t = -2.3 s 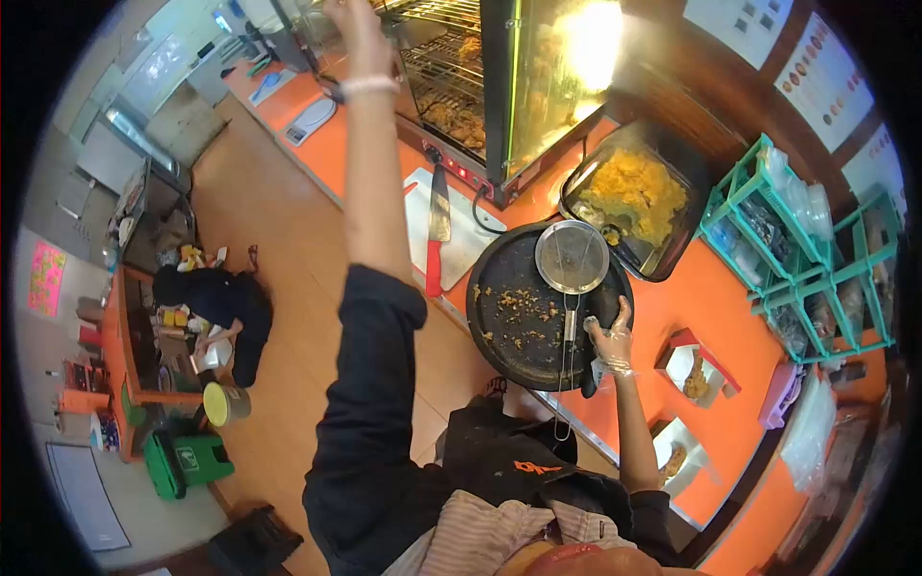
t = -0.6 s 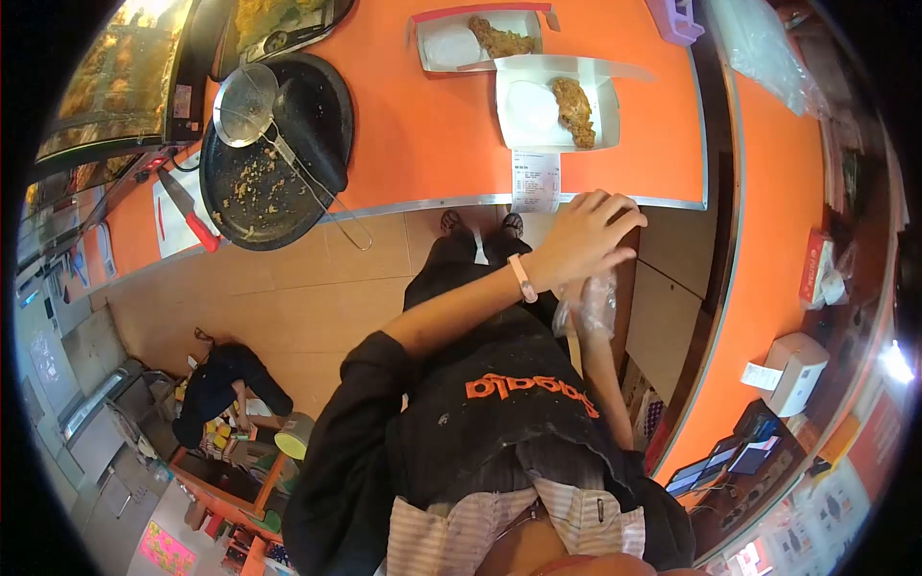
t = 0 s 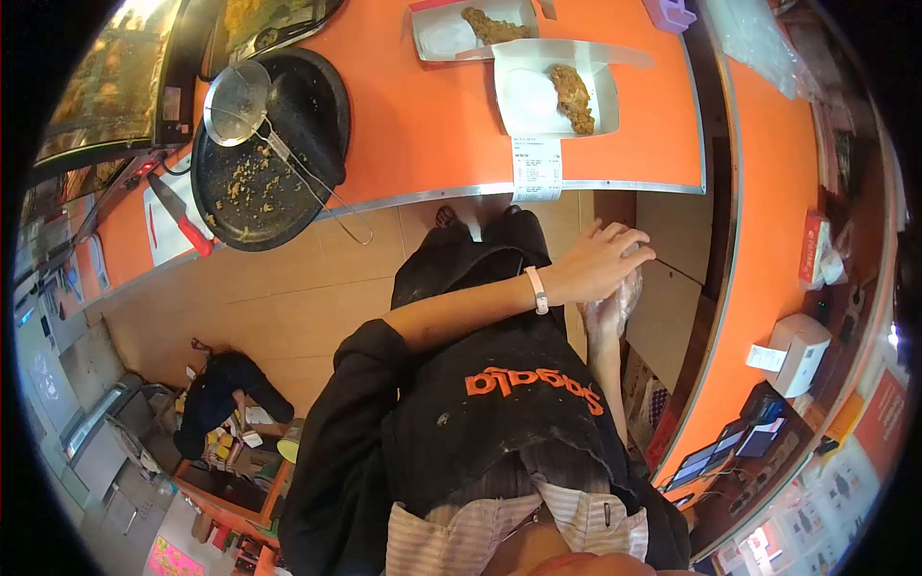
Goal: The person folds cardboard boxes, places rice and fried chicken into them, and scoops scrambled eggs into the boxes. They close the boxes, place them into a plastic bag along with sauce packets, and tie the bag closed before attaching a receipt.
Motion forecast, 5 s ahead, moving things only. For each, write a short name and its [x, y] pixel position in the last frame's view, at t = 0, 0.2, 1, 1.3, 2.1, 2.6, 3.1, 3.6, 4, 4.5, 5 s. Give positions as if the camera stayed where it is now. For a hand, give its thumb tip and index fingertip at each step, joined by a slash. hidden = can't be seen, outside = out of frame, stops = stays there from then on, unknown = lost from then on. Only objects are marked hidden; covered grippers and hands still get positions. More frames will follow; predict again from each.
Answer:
green sauce packet: hidden hidden hidden hidden [442, 5] [463, 25] stops
green sauce packet: hidden hidden hidden hidden hidden [557, 86] [528, 120] stops
clear packet of brown sauce: hidden hidden hidden hidden hidden hidden hidden hidden hidden outside [550, 63]
left hand: [617, 273]/[649, 251] [643, 254]/[658, 235] [294, 140]/[247, 116] [281, 194]/[222, 197] [408, 22]/outside [457, 177]/[437, 146] [465, 177]/[455, 155] [455, 134]/[434, 118] [445, 141]/[422, 130] outside [473, 39]/[478, 30]
right hand: [629, 270]/[623, 249] [635, 264]/[627, 254] outside outside outside [582, 115]/[580, 106] [648, 99]/[645, 85] unknown

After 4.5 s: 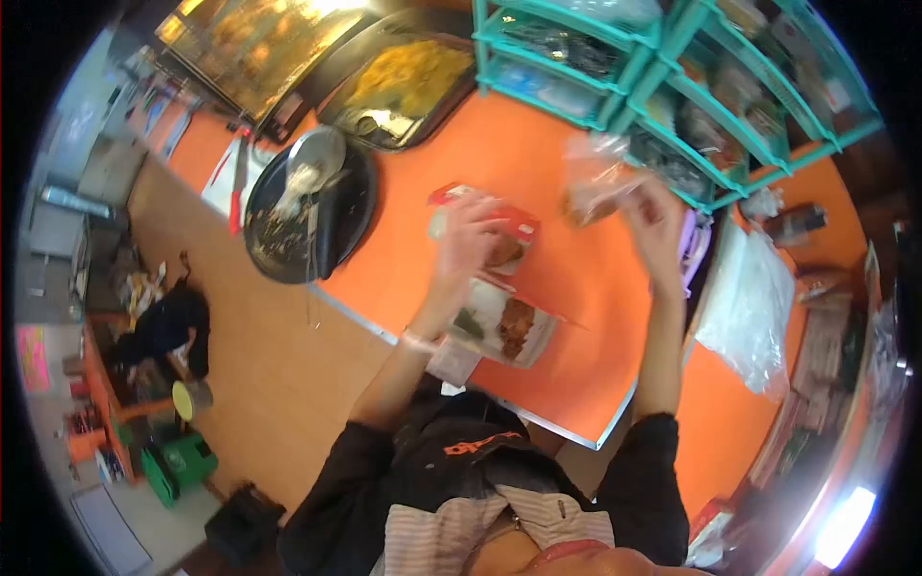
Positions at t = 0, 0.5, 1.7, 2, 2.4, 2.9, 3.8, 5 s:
clear packet of brown sauce: [596, 184] [486, 299] [456, 231] stops
dark translucent tray lid: [399, 86] [399, 86] [414, 87] [412, 84] [402, 40] outside outside outside
black serving scoop: [367, 125] [367, 125] [367, 125] [367, 125] [369, 126] [360, 93] [407, 86] [391, 118]
left hand: [483, 231]/[482, 198] [435, 256]/[446, 249] [382, 139]/[391, 140] [378, 124]/[374, 145] [358, 66]/[355, 69] outside outside outside
right hand: [616, 198]/[614, 190] [505, 315]/[503, 312] [418, 229]/[435, 227] [385, 191]/[393, 183] [389, 142]/[402, 137] [380, 105]/[381, 93] [423, 101]/[426, 93] [398, 136]/[401, 132]

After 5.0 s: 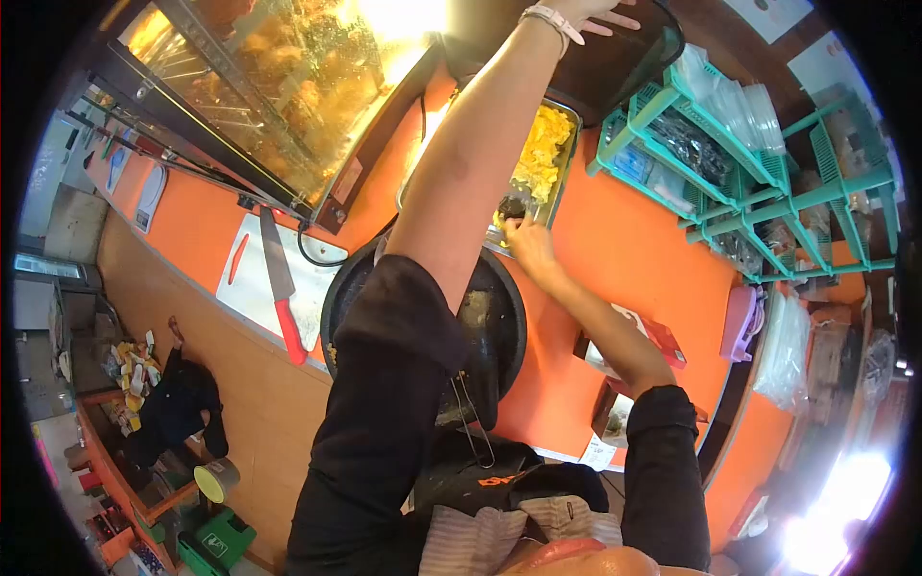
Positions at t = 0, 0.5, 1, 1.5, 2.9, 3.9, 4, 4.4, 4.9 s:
dark translucent tray lid: [583, 50] [589, 53] [609, 74] [606, 71] [586, 45] [626, 69] [613, 62] [608, 53] [614, 67]
black serving scoop: [511, 210] [521, 233] [574, 329] [659, 361] [537, 187] [554, 257] [578, 333] [662, 436] [652, 339]
right hand: [518, 232]/[520, 226] [538, 234]/[531, 231] [591, 349]/[577, 342] [662, 359]/[663, 358] [536, 209]/[541, 185] [574, 272]/[558, 275] [593, 352]/[575, 349] [646, 455]/[663, 447] [643, 379]/[660, 356]

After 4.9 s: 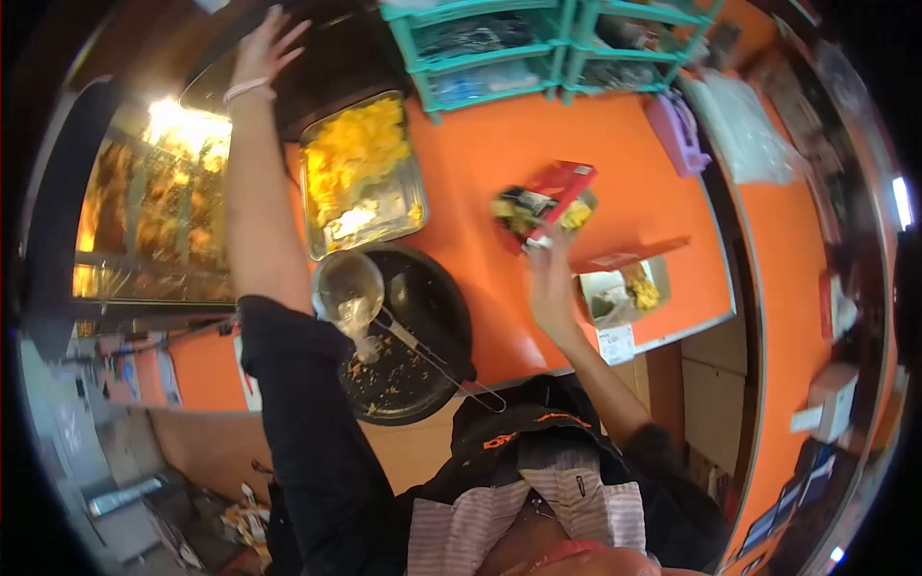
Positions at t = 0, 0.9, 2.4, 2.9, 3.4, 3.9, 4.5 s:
dark translucent tray lid: [317, 65] [343, 174] [353, 183] stops
black serving scoop: [516, 210] [399, 217] stops
left hand: [277, 10]/[281, 9] [363, 249]/[368, 243] [579, 296]/[578, 269] [630, 336]/[600, 280] [620, 347]/[595, 299] [608, 341]/[586, 303] [603, 329]/[624, 291]
right hand: [536, 249]/[543, 219] [541, 353]/[532, 329] [676, 269]/[667, 251] [667, 283]/[666, 255] [659, 312]/[666, 266] [650, 310]/[662, 258] [653, 317]/[634, 295]

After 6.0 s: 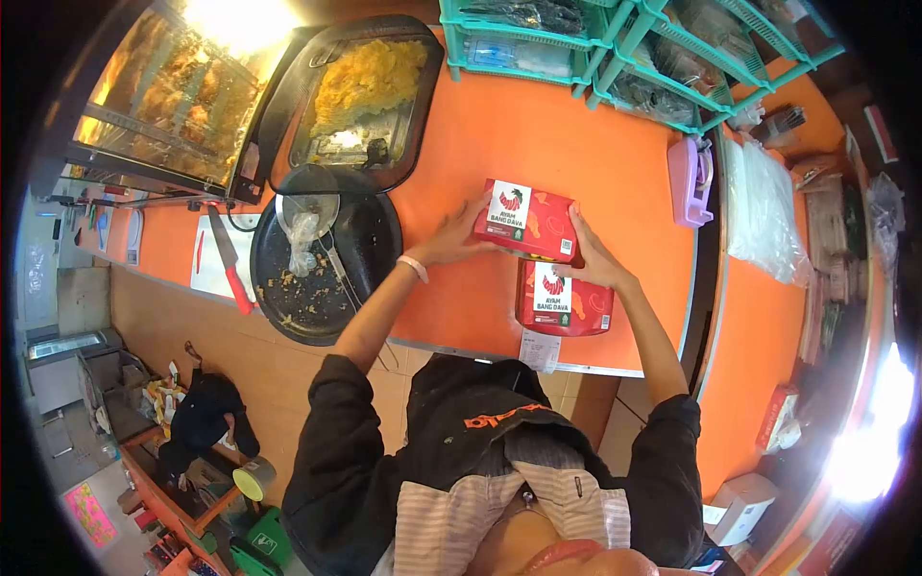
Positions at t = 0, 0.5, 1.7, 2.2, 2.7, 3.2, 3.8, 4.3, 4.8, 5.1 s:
red cardboard meal box: [527, 220] [527, 210] [579, 296] stops
clear plastic bag: hidden hidden hidden hidden [784, 242] [775, 222] [798, 261] [752, 377] [734, 376] [728, 374]
left hand: [494, 251]/[488, 192] [488, 232]/[511, 199] [536, 344]/[531, 266] [534, 353]/[522, 265] [563, 286]/[482, 232] [665, 283]/[633, 246] [708, 316]/[720, 269] [758, 381]/[777, 356] [729, 372]/[743, 345] [731, 320]/[736, 303]
right hand: [559, 266]/[573, 211] [548, 252]/[543, 212] [596, 342]/[618, 292] [605, 342]/[633, 296] [800, 263]/[813, 270] [771, 226]/[786, 220] [819, 278]/[818, 278] [708, 413]/[723, 397] [677, 411]/[707, 388] [674, 419]/[705, 396]

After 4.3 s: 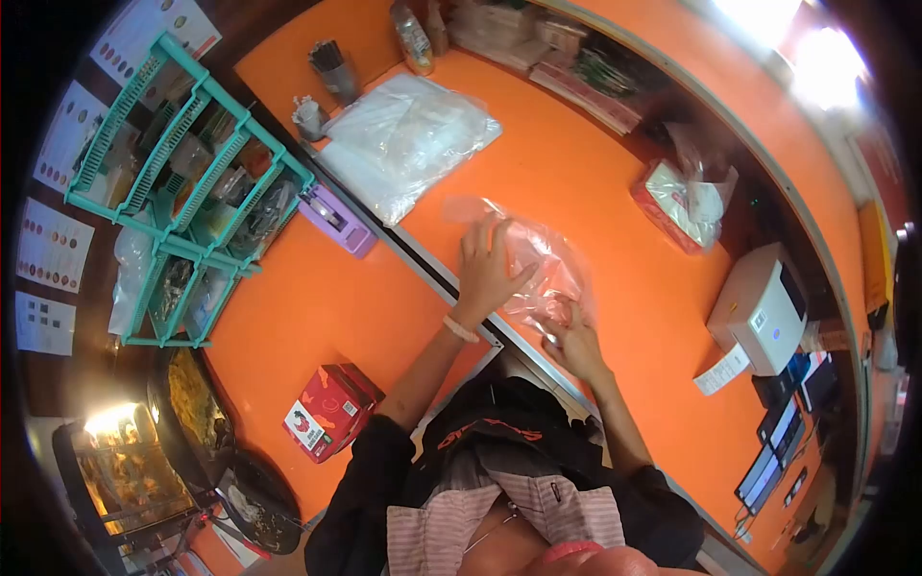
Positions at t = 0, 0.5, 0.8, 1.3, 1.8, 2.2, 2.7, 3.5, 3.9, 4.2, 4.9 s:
clear plastic bag: [530, 266] [526, 284] [516, 293] [527, 291] [543, 346] [441, 427] outside [679, 507] [648, 486] [519, 503] [276, 357]
left hand: [533, 265]/[509, 224] [516, 289]/[498, 251] [446, 266]/[441, 243] [486, 281]/[475, 285] [509, 352]/[500, 350] [374, 367]/[371, 375] outside [634, 469]/[648, 459] [592, 499]/[602, 478] [417, 499]/[414, 475] [236, 376]/[247, 365]
right hand: [544, 344]/[537, 315] [512, 380]/[506, 333] [522, 386]/[517, 339] [523, 386]/[527, 340] [500, 347]/[495, 346] [489, 451]/[482, 439] outside [720, 511]/[721, 501] [705, 461]/[698, 452] [586, 505]/[570, 488] [289, 313]/[289, 316]

